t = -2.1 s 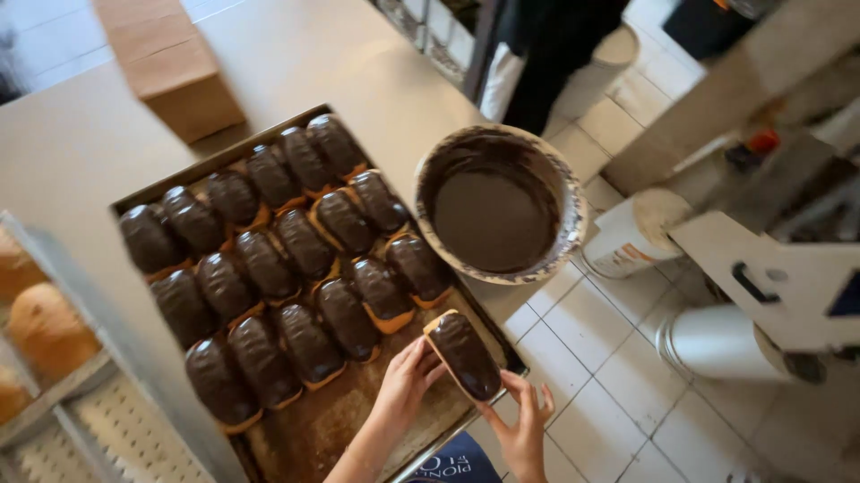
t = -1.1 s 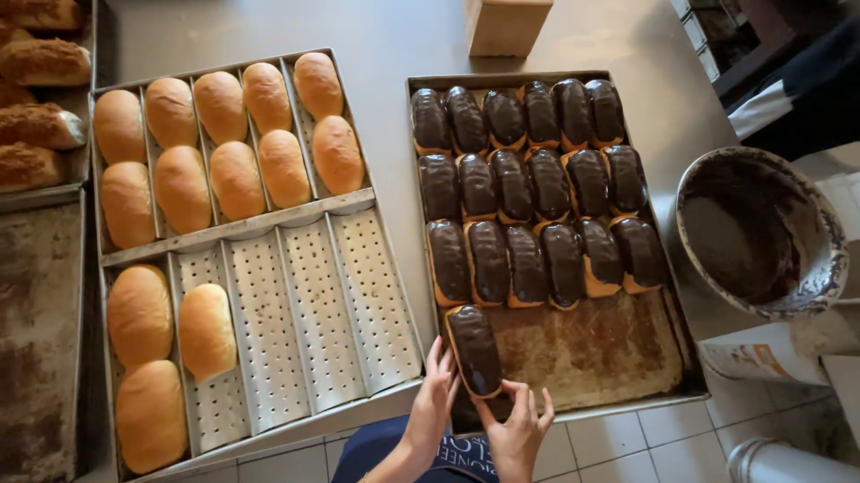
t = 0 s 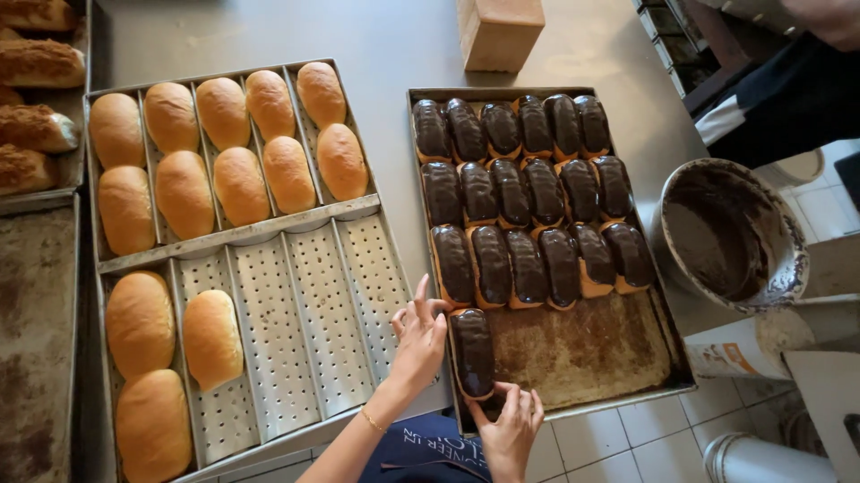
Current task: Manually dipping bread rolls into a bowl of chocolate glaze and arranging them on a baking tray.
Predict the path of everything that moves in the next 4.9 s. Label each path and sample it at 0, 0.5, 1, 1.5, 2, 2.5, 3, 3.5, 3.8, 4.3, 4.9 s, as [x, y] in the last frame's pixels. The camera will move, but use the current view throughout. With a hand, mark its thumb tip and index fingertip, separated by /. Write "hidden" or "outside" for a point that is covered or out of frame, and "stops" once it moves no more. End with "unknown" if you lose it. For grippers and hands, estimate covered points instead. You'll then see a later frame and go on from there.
oblong bread roll: [212, 338] [212, 338] [213, 325] [308, 346] [626, 389] [705, 362] [789, 323] [708, 250] [703, 248] [692, 241] [707, 257]
left hand: [439, 319]/[426, 278] [437, 326]/[424, 284] [253, 339]/[166, 325] [319, 382]/[273, 338] [474, 365]/[469, 323] [752, 383]/[743, 321] [681, 335]/[659, 304] [583, 341]/[575, 314] [580, 337]/[572, 314] [588, 335]/[585, 319] [588, 337]/[585, 318]
right hand: [470, 402]/[497, 391] [469, 402]/[499, 390] [485, 382]/[507, 346] [410, 413]/[406, 361] [688, 388]/[612, 359] [717, 354]/[673, 348] [833, 330]/[791, 297] [707, 255]/[736, 215] [706, 249]/[721, 215] [688, 248]/[711, 200] [711, 253]/[709, 229]

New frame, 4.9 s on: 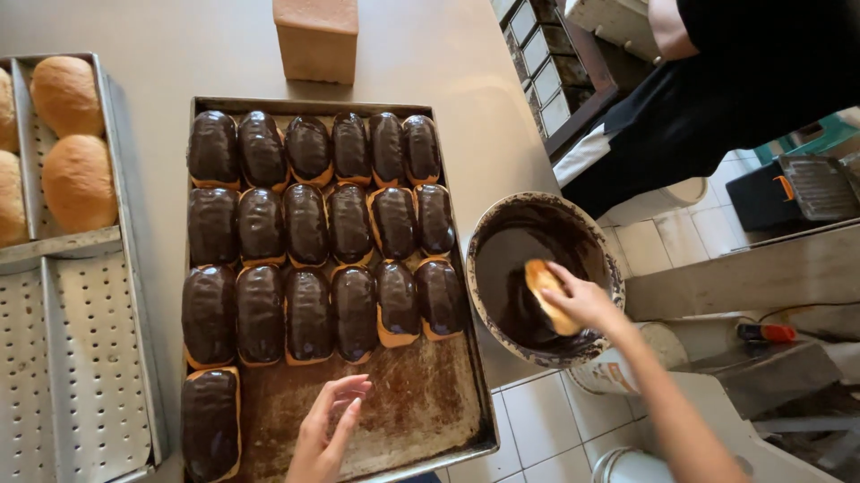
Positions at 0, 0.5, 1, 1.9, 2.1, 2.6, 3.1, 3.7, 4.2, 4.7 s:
oblong bread roll: [551, 297] [592, 320] [581, 309] [531, 286] [525, 293] [534, 281] [538, 274] [533, 279] [591, 281] outside
left hand: [359, 407]/[366, 382] [348, 419]/[357, 392] [354, 417]/[361, 390] [363, 418]/[374, 392] [362, 416]/[370, 393] [362, 414]/[372, 393] [357, 416]/[365, 389] [359, 415]/[367, 388] [436, 393]/[446, 372] [396, 406]/[439, 371]
right hand: [547, 294]/[553, 266] [603, 296]/[587, 311] [607, 300]/[588, 287] [544, 285]/[540, 254] [536, 289]/[535, 256] [548, 278]/[543, 246] [544, 266]/[552, 241] [546, 272]/[553, 265] [592, 284]/[576, 269] [443, 445]/[445, 393]

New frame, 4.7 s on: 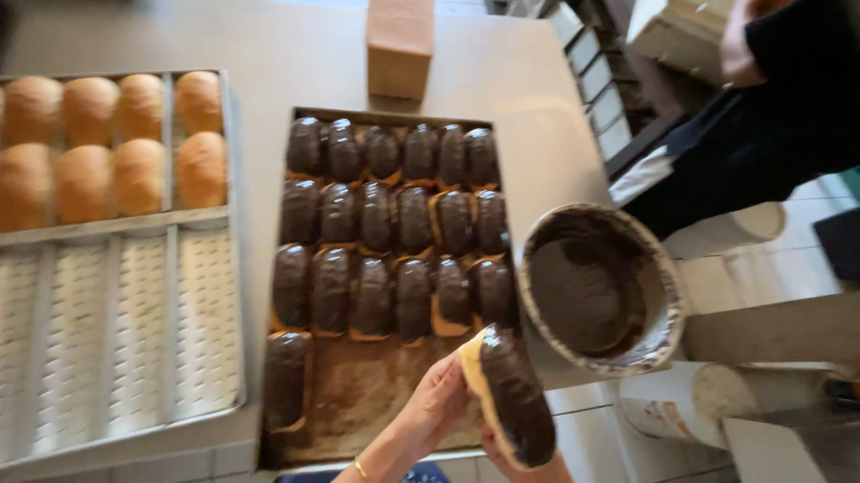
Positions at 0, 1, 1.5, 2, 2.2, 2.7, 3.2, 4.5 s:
oblong bread roll: [509, 396] [336, 408] [320, 391] [333, 391] [330, 370] stops
oblong bread roll: hidden outside outside outside outside outside outside [355, 405]
oblong bread roll: hidden outside outside outside outside outside outside [225, 382]
left hand: [460, 363]/[496, 346] [322, 411]/[355, 392] [314, 459]/[344, 420] outside/[314, 461] outside/[256, 472] [16, 393]/outside outside [159, 351]/[231, 334]
right hand: [495, 422]/[498, 373] [372, 462]/[393, 427] [349, 441]/[375, 414] [350, 438]/[383, 413] [374, 444]/[400, 405] [6, 353]/outside [9, 314]/outside [403, 387]/[356, 349]

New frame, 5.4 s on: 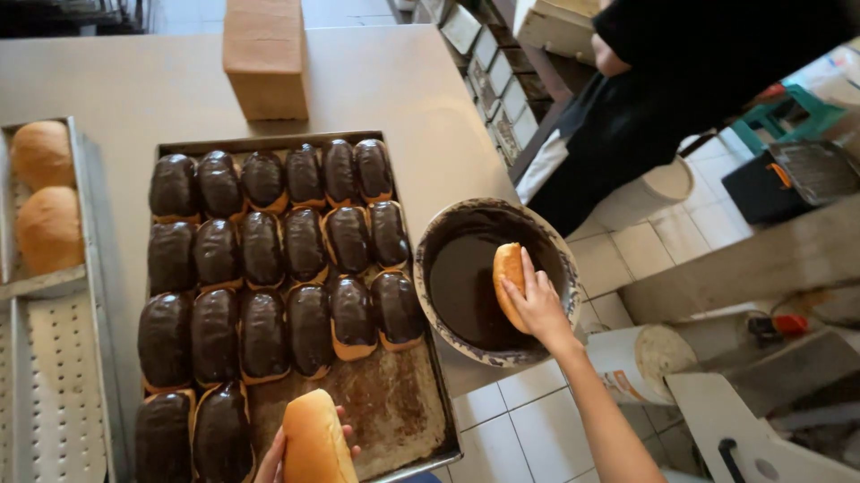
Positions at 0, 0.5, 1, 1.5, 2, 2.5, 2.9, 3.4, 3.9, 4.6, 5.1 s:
oblong bread roll: [512, 286] [496, 278] [484, 272] [483, 272] [535, 301] [560, 296] [542, 289] [545, 296] [544, 302] [519, 274] [496, 276]
oblong bread roll: [317, 444] [329, 456] [332, 461] [336, 467] [335, 470] [340, 476] [344, 471] [347, 468] [345, 471] [344, 470] [343, 460]
left hand: [285, 427]/[324, 405] [293, 439]/[340, 419] [293, 447]/[335, 422] [295, 451]/[336, 423] [289, 455]/[332, 425] [295, 461]/[337, 430] [302, 450]/[345, 424] [305, 447]/[346, 420] [301, 450]/[342, 422] [302, 448]/[346, 422] [301, 435]/[348, 412]
right hand: [507, 285]/[527, 251] [494, 294]/[503, 252] [486, 289]/[482, 245] [478, 285]/[484, 241] [521, 291]/[517, 275] [556, 274]/[553, 298] [547, 270]/[536, 291] [549, 274]/[538, 287] [544, 280]/[536, 297] [513, 281]/[499, 251] [500, 269]/[495, 240]

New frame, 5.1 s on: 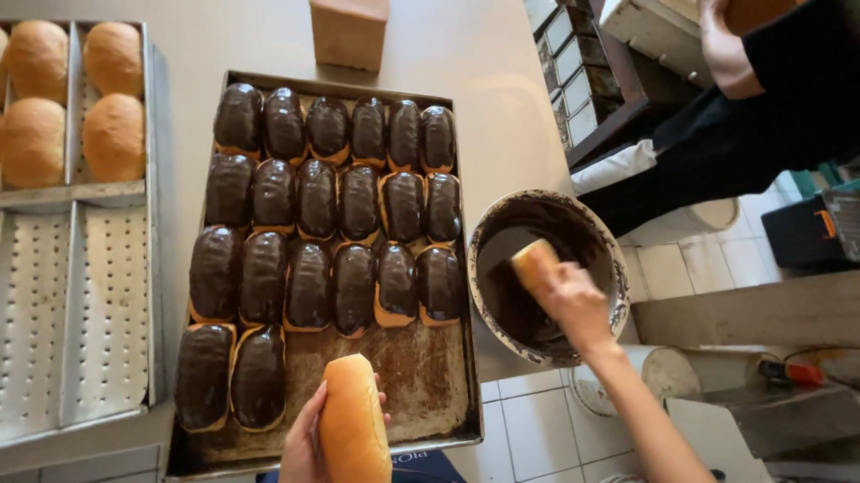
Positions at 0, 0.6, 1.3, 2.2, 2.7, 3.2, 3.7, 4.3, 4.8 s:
oblong bread roll: [540, 272] [558, 257] [549, 260] [562, 275] [578, 262] [346, 404] [322, 387] [313, 386] [311, 379]
oblong bread roll: [353, 420] [338, 415] [332, 416] [322, 423] [306, 441] outside outside outside outside
left hand: [323, 390]/[368, 376] [307, 387]/[344, 367] [298, 391]/[341, 372] [286, 397]/[329, 372] [268, 414]/[328, 384] outside/[283, 473] [232, 482]/[295, 456] [222, 463]/[280, 438] [174, 481]/[244, 450]
right hand: [543, 266]/[547, 236] [542, 267]/[551, 239] [548, 267]/[555, 236] [570, 264]/[574, 246] [570, 288]/[548, 278] [360, 400]/[343, 396] [333, 383]/[325, 372] [322, 458]/[349, 403] [323, 442]/[374, 370]

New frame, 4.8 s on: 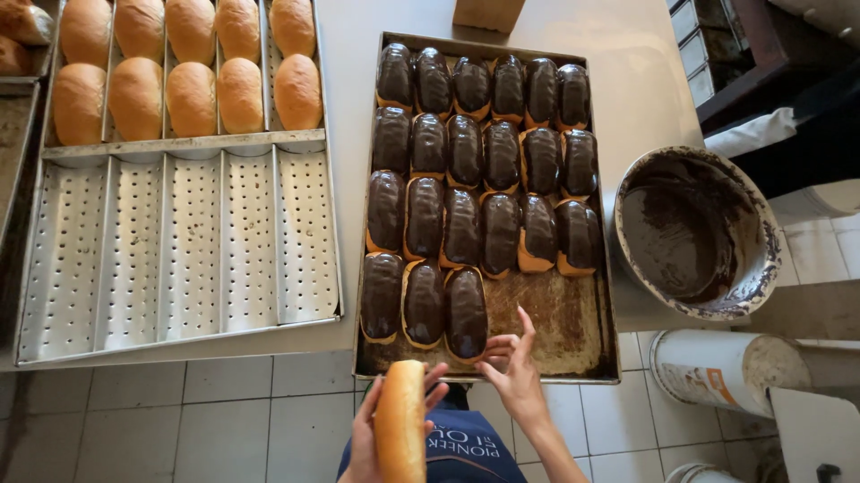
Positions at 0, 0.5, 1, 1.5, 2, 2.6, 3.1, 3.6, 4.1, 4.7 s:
oblong bread roll: [400, 424] [437, 389] [541, 404] [699, 334] [734, 247] [672, 238] [667, 224] [675, 238] [755, 264] [702, 233]
left hand: [379, 378]/[428, 361] [404, 356]/[431, 340] [521, 359]/[532, 317] [692, 356]/[658, 313] [570, 323]/[560, 292] [572, 320]/[566, 297] [567, 319]/[564, 295] [562, 322]/[559, 299] [560, 328]/[555, 303] [573, 329]/[570, 307]
right hand: [478, 367]/[524, 307] [499, 354]/[504, 320] [574, 393]/[517, 382] [734, 349]/[681, 309] [756, 248]/[741, 231] [664, 246]/[674, 210] [647, 242]/[675, 191] [668, 235]/[674, 205] [755, 238]/[739, 264] [701, 244]/[708, 206]

